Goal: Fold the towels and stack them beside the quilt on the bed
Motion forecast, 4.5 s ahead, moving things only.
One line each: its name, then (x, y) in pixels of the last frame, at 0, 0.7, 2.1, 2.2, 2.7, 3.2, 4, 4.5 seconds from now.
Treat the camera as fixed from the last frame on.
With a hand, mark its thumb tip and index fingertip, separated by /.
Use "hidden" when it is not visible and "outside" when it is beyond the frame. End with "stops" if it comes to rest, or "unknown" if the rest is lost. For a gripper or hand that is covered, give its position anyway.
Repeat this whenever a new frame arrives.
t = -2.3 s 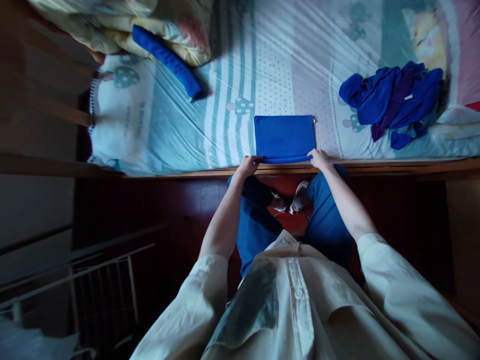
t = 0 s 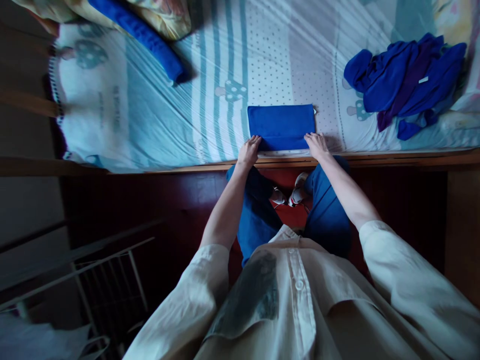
blue towel: (282, 128) (283, 137) stops
left hand: (254, 152)/(262, 136) (254, 159)/(261, 148) (249, 144)/(249, 140) (249, 145)/(248, 140) (260, 151)/(259, 137) (252, 153)/(259, 136) (250, 151)/(255, 141) (248, 137)/(248, 135)
right hand: (303, 144)/(300, 138) (311, 151)/(308, 147) (307, 135)/(309, 131) (307, 135)/(309, 130) (300, 147)/(300, 135) unknown

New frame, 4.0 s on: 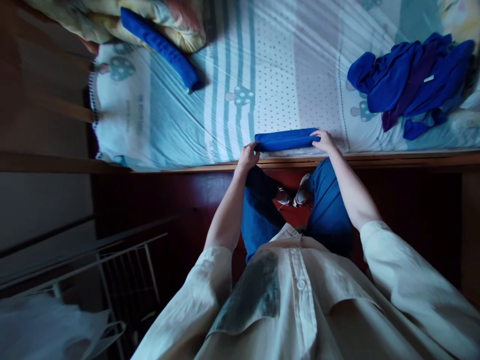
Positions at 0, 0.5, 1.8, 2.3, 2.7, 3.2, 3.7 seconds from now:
blue towel: (287, 140) (285, 140) (289, 137) (279, 129) (236, 121) (184, 79) (174, 80)
left hand: (256, 152)/(261, 142) (255, 138)/(255, 137) (264, 138)/(260, 130) (266, 124)/(265, 113) (227, 121)/(208, 100) (197, 100)/(184, 87) (186, 95)/(179, 91)
right hand: (310, 142)/(308, 136) (309, 131)/(313, 134) (307, 141)/(311, 125) (263, 128)/(257, 119) (190, 101)/(197, 93) (102, 44)/(118, 34) (99, 52)/(109, 37)

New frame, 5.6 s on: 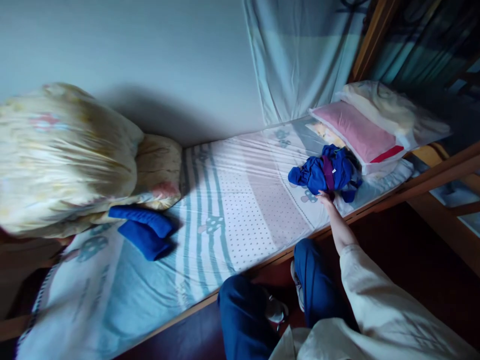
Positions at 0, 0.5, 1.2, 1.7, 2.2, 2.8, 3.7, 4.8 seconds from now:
blue towel: (317, 178) (320, 178) (288, 275) (287, 335) outside outside outside outside
right hand: (315, 191)/(316, 189) (318, 188)/(315, 185) outside (286, 353)/(278, 359) outside outside (287, 303)/(284, 305) (364, 262)/(356, 257)

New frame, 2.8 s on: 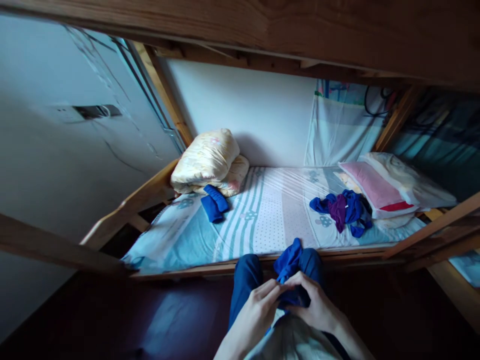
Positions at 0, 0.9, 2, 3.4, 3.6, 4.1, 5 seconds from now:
blue towel: (289, 270) (220, 288) (237, 291) (282, 249) (274, 228) (269, 205) (271, 230)
left hand: (276, 294)/(295, 290) (150, 275)/(159, 268) (143, 258)/(138, 260) (207, 242)/(202, 247) (214, 217)/(212, 220) (213, 225)/(216, 226) (229, 245)/(230, 243)
right hand: (283, 307)/(286, 297) (286, 277)/(282, 278) (345, 251)/(342, 252) (345, 221)/(346, 223) (335, 205)/(332, 206) (326, 214)/(322, 214) (321, 241)/(318, 242)

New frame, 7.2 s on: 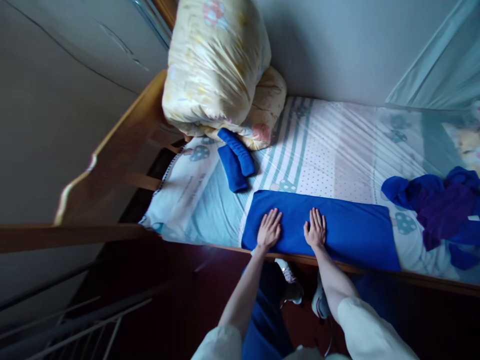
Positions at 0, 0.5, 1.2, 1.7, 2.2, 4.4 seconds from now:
blue towel: (319, 228) (319, 228) (319, 228) (319, 228) (319, 228) (338, 255)
left hand: (278, 223)/(282, 211) (292, 218)/(294, 205) (286, 208)/(285, 195) (287, 208)/(285, 195) (286, 208)/(284, 195) (340, 202)/(340, 198)
right hand: (307, 221)/(310, 208) (308, 222)/(310, 208) (305, 223)/(309, 209) (370, 210)/(376, 200) (374, 208)/(381, 201) unknown

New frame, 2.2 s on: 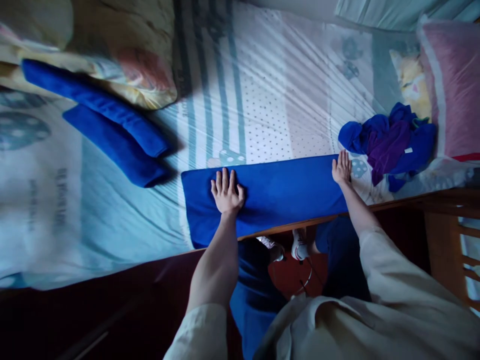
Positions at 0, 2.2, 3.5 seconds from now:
blue towel: (269, 197) (304, 217) (444, 330)
left hand: (239, 186)/(232, 170) (300, 168)/(299, 162) outside/(397, 310)

